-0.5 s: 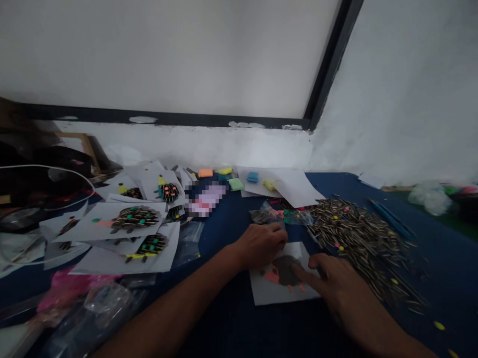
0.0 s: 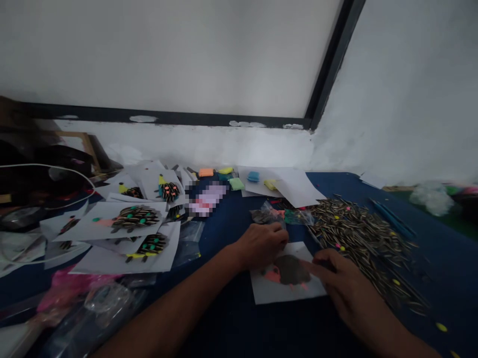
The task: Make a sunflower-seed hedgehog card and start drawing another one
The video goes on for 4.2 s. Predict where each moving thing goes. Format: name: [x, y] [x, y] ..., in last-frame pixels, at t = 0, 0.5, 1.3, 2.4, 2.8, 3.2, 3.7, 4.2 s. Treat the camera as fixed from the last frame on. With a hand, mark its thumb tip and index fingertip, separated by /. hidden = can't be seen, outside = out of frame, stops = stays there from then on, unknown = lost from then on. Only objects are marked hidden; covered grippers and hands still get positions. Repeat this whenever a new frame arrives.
right hand: [326, 276]/[294, 262] [323, 277]/[293, 262] [324, 275]/[292, 258] [298, 278]/[277, 269] [300, 279]/[278, 269] [316, 277]/[286, 260] [302, 276]/[283, 268] [296, 278]/[277, 270]

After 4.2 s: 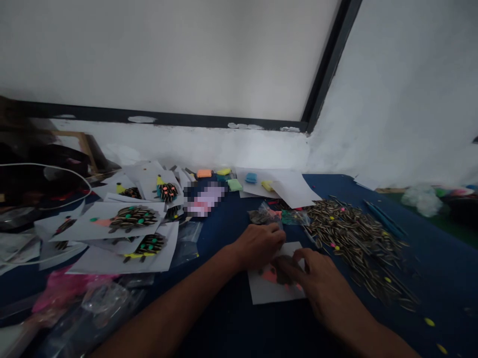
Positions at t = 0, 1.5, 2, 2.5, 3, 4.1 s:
right hand: [292, 277]/[274, 269] [319, 275]/[291, 259] [320, 275]/[295, 260] [318, 278]/[292, 266] [316, 281]/[291, 269] [322, 283]/[293, 266]

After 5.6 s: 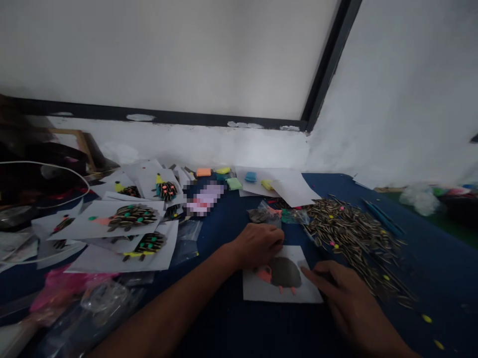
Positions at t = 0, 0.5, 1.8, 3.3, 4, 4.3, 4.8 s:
right hand: [324, 288]/[299, 271] [322, 288]/[297, 270] [313, 281]/[285, 264] [308, 274]/[279, 260] [310, 290]/[283, 279] [313, 288]/[286, 278] [306, 288]/[277, 270]

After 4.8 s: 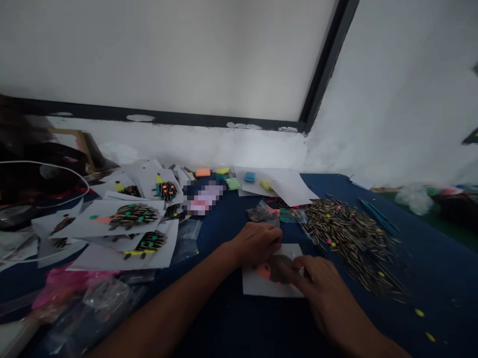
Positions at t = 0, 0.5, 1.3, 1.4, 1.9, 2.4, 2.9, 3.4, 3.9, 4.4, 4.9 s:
right hand: [303, 284]/[275, 268] [300, 283]/[271, 266] [312, 291]/[283, 274] [313, 289]/[286, 275] [314, 286]/[289, 273] [301, 289]/[279, 274] [299, 295]/[278, 281] [297, 295]/[277, 276] [308, 287]/[295, 272] [326, 288]/[297, 270] [322, 286]/[293, 269]

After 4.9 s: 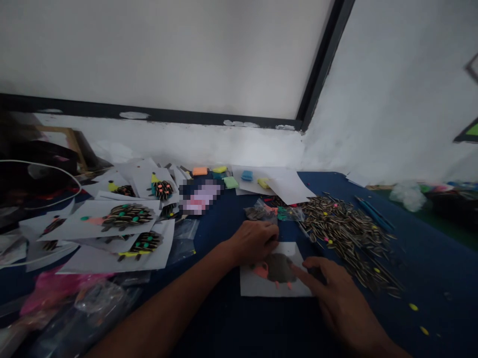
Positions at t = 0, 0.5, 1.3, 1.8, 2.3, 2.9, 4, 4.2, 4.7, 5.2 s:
right hand: [320, 283]/[291, 267] [315, 278]/[285, 262] [300, 268]/[276, 254] [302, 266]/[276, 249] [310, 265]/[285, 253] [310, 266]/[286, 254] [309, 266]/[282, 251] [305, 269]/[280, 257] [297, 267]/[273, 253] [317, 269]/[290, 257]

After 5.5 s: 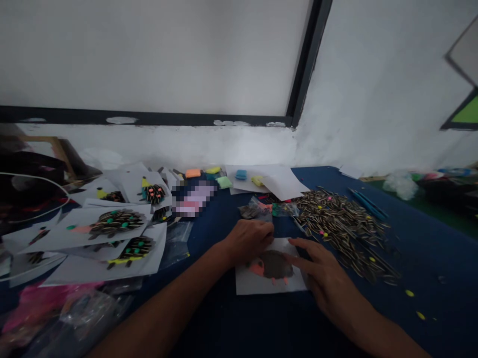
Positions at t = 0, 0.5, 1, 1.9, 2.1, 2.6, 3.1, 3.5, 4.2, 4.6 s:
right hand: [309, 266]/[282, 255] [308, 268]/[284, 257] [307, 266]/[282, 255] [318, 258]/[291, 246] [314, 265]/[287, 254] [310, 270]/[281, 257] [317, 280]/[283, 267] [309, 281]/[281, 269] [317, 279]/[285, 267] [314, 277]/[282, 265]

